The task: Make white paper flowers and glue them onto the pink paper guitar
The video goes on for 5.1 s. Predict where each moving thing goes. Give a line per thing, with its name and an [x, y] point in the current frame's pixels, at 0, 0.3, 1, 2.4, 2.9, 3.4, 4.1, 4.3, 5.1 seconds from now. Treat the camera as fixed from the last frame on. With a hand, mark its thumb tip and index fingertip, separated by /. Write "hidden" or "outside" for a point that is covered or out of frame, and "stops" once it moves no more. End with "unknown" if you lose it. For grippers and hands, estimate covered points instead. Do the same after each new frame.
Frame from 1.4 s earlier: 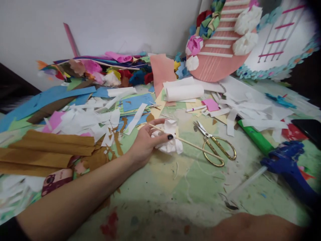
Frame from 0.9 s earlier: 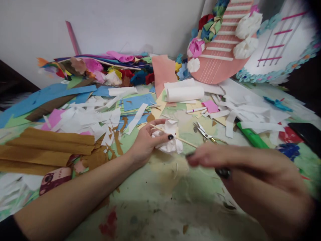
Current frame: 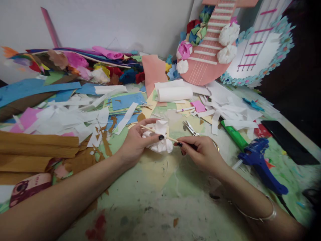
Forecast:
white paper flower: [159, 137] [160, 138] [158, 137] [166, 155] [166, 155] [166, 155] [172, 169] [164, 172] [164, 169]
thin wooden stick: [175, 141] [178, 142] [189, 134] [183, 139] [183, 138] [183, 138] [177, 147] stops
left hand: [163, 136]/[157, 121] [165, 136]/[158, 122] [163, 135]/[157, 122] [174, 155]/[171, 140] [174, 155]/[173, 139] [173, 155]/[175, 140] [167, 120]/[177, 139] [172, 136]/[172, 149] [166, 148]/[166, 150]
right hand: [179, 144]/[177, 154] [183, 145]/[178, 151] [202, 137]/[187, 129] [196, 144]/[175, 132] [194, 143]/[174, 134] [193, 143]/[173, 133] [203, 151]/[174, 147] [196, 152]/[169, 149] [187, 143]/[169, 134]

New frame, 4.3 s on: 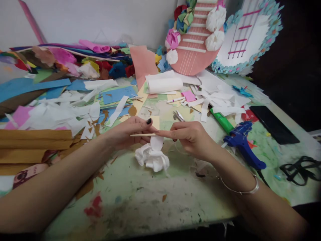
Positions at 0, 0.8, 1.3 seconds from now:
white paper flower: [152, 155] [151, 152] [153, 137]
thin wooden stick: [165, 135] [164, 132] [174, 111]
left hand: [156, 121]/[159, 135] [152, 134]/[152, 135] [153, 123]/[154, 128]
right hand: [182, 136]/[156, 135] [171, 128]/[154, 121] [159, 131]/[157, 133]

